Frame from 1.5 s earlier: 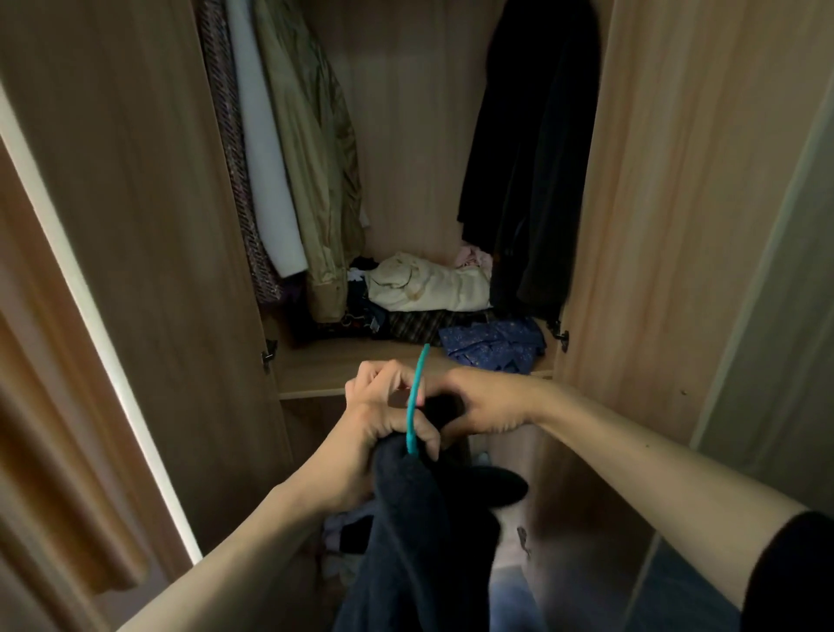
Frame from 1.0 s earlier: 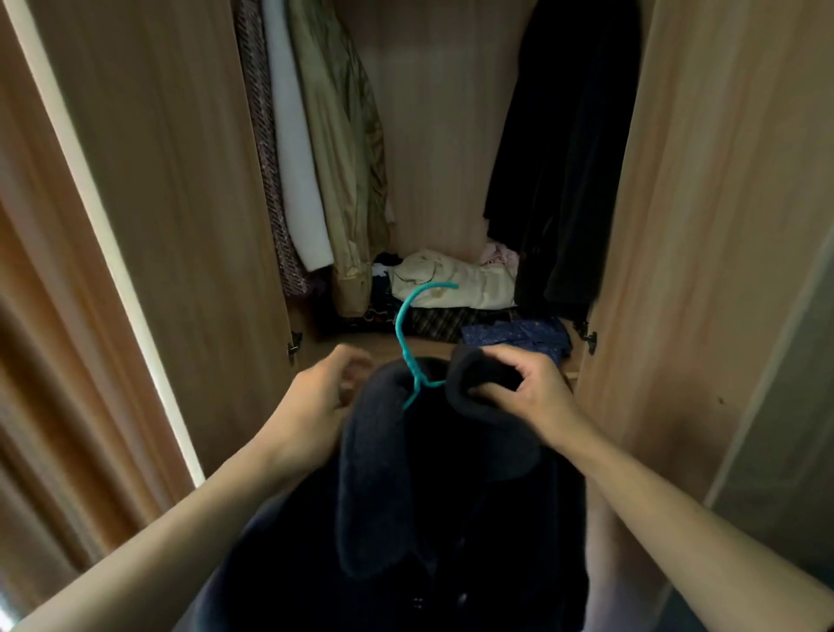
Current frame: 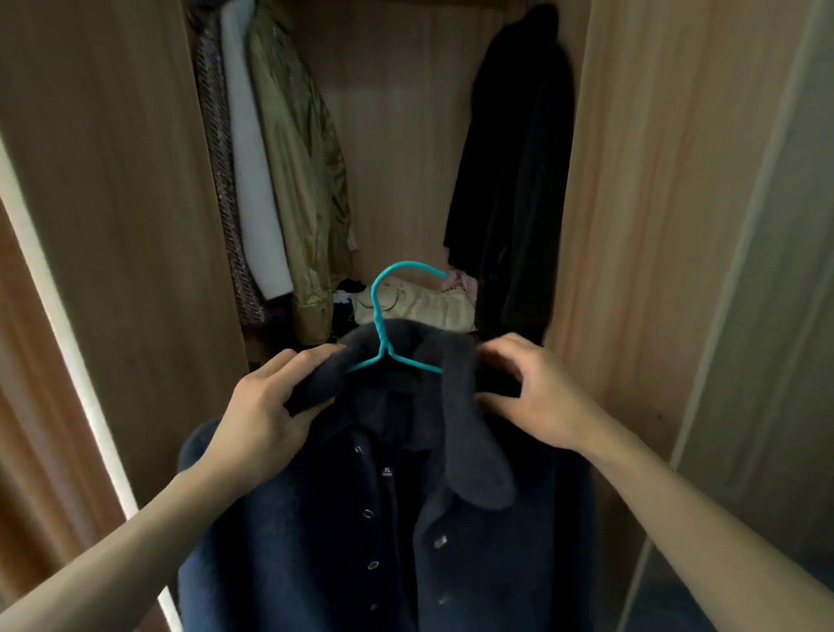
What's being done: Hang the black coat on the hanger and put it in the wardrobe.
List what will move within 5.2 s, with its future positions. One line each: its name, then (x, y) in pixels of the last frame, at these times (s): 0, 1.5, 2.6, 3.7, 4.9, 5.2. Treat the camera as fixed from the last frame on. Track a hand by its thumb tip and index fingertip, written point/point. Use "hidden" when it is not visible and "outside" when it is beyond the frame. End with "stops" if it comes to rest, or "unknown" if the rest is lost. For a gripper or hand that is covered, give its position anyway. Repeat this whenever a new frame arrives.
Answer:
black coat: (391, 502) (360, 461) (388, 338) (342, 210) (343, 105) (313, 82)
teal wire hanger: (386, 347) (364, 284) (382, 229) (335, 135) outside outside
left hand: (333, 392)/(342, 345) (277, 383)/(264, 304) (322, 279)/(326, 240) (291, 169)/(292, 136) outside outside
right hand: (467, 398)/(466, 353) (487, 321)/(481, 315) (441, 258)/(436, 251) (361, 170)/(357, 132) (344, 21)/outside outside

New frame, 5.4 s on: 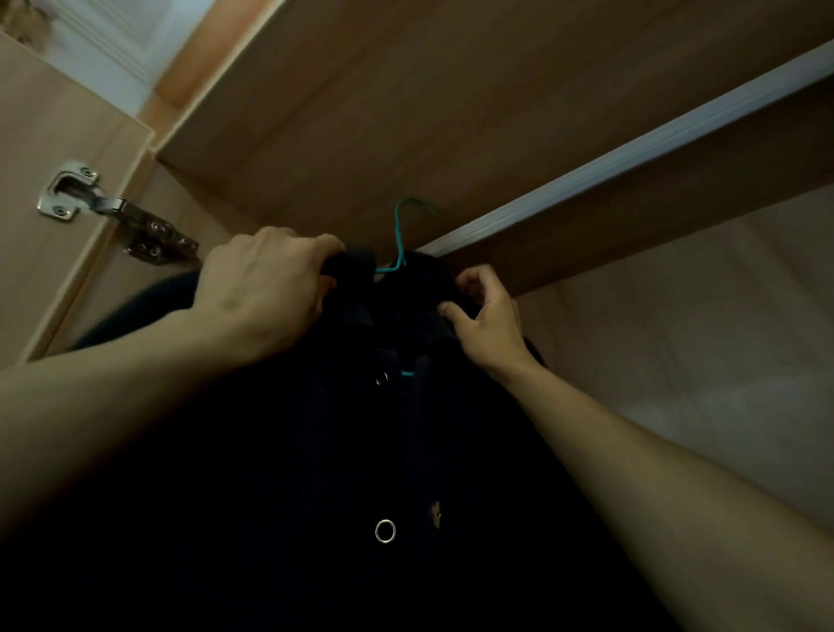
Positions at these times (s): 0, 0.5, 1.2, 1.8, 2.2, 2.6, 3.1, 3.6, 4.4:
black coat: (371, 469) (364, 554) outside outside stops
teal wire hanger: (400, 261) (412, 309) (411, 311) (411, 311) (411, 311) hidden hidden hidden hidden
left hand: (333, 275)/(345, 245) (354, 349)/(358, 297) (379, 521)/(361, 386) (372, 600)/(338, 471) outside outside unknown
right hand: (439, 304)/(453, 284) (451, 354)/(460, 340) (463, 519)/(481, 453) (452, 609)/(481, 531) outside outside outside outside unknown

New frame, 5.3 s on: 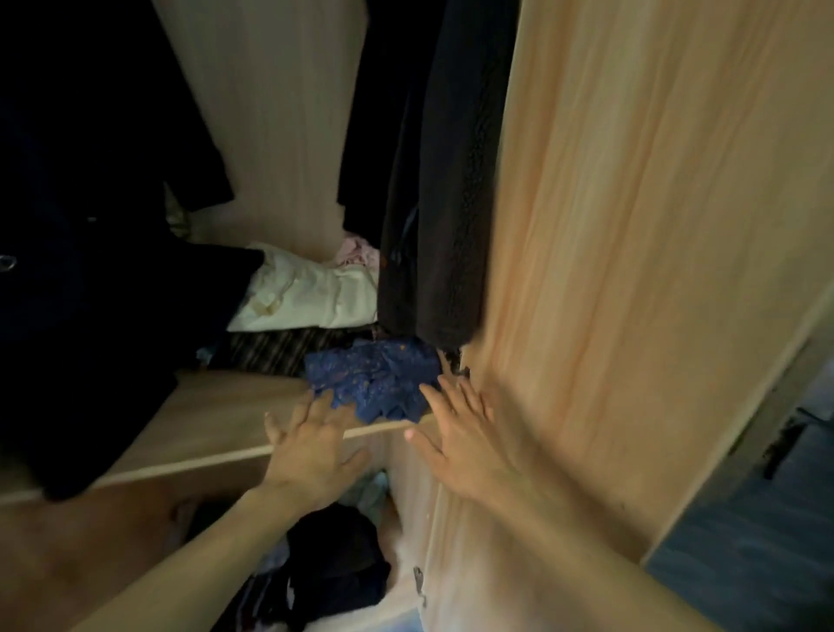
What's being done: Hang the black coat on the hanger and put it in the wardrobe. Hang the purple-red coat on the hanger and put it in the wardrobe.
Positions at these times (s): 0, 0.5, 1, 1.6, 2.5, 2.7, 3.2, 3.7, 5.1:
left hand: (369, 446)/(353, 397) (473, 556)/(452, 484) outside unknown
right hand: (410, 427)/(425, 381) (501, 570)/(527, 505) outside unknown

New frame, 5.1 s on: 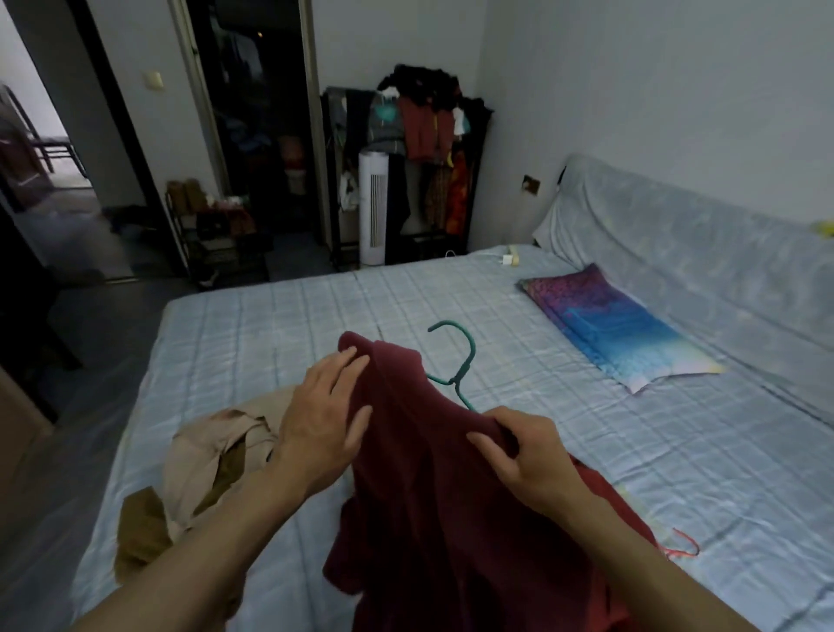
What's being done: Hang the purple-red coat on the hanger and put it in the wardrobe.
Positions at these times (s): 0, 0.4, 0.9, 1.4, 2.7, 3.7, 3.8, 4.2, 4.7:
purple-red coat: (437, 502) (445, 473) (414, 475) (398, 467) (432, 613) hidden hidden hidden hidden
teal wire hanger: (456, 381) (461, 306) (438, 279) (407, 271) (419, 357) hidden hidden hidden hidden
left hand: (368, 408)/(361, 360) (359, 342)/(361, 290) (339, 350)/(332, 341) (308, 351)/(299, 342) (324, 571)/(309, 470) unknown
right hand: (471, 434)/(477, 435) (491, 363)/(494, 359) (485, 325)/(490, 311) (528, 337)/(542, 321) (528, 472)/(532, 461) unknown

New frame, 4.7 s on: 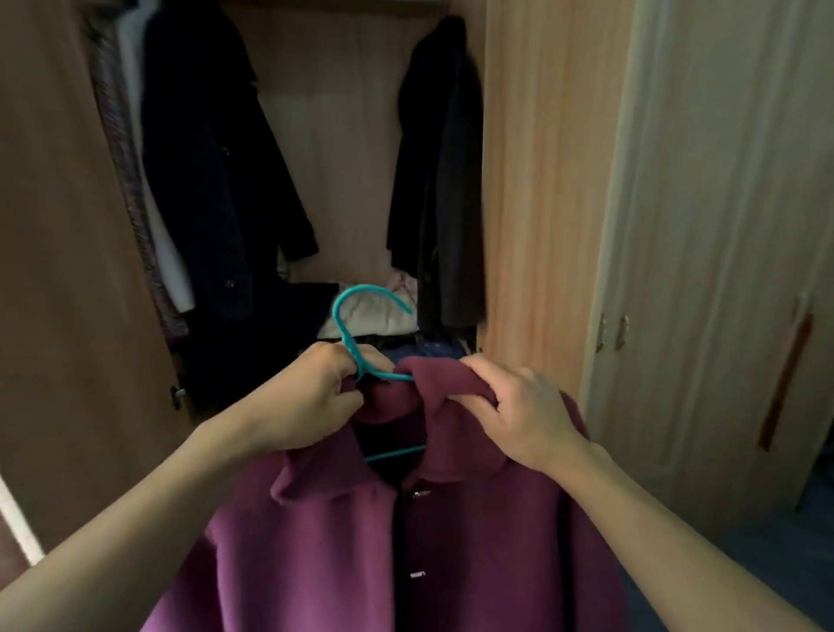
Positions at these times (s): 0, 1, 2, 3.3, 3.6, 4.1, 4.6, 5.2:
purple-red coat: (391, 521) (290, 309) (296, 164) (226, 99) (224, 109) (221, 123) (215, 175) (215, 175)
teal wire hanger: (364, 367) (286, 196) (299, 87) (226, 5) (230, 22) stops
left hand: (351, 397)/(403, 385) (237, 248)/(246, 215) (254, 104)/(258, 82) (215, 10)/outside (214, 30)/(211, 12) (203, 83)/(191, 37) (229, 148)/(218, 100) (226, 181)/(226, 137)
right hand: (448, 389)/(453, 371) (350, 237)/(357, 215) (321, 116)/(324, 105) (246, 27)/(244, 19) (250, 50)/(240, 56) (233, 73)/(241, 56) (239, 134)/(261, 118) (273, 162)/(272, 151)

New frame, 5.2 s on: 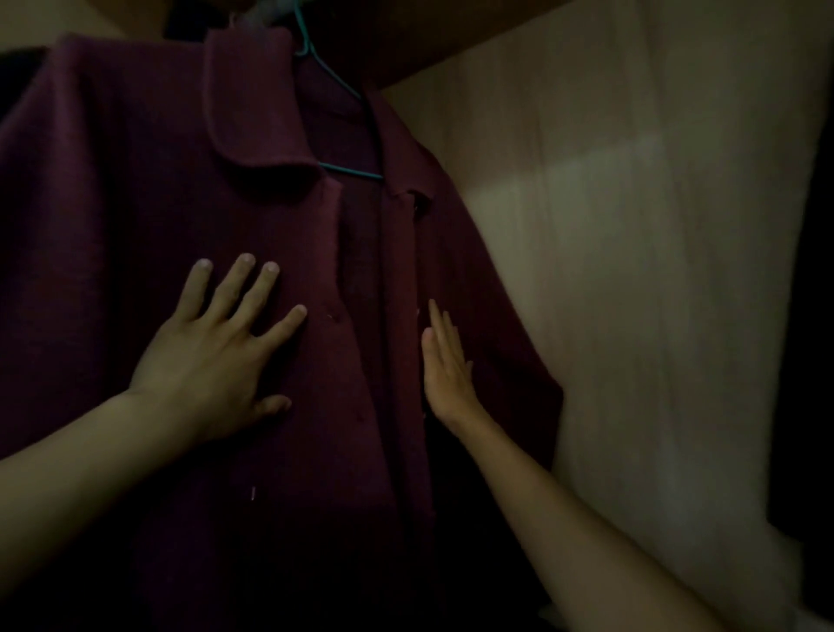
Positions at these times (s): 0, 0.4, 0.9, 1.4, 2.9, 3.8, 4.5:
left hand: (297, 396)/(305, 294) (310, 462)/(316, 360) (321, 598)/(336, 466) outside unknown
right hand: (427, 325)/(434, 297) (372, 419)/(388, 361) (381, 515)/(419, 432) outside unknown

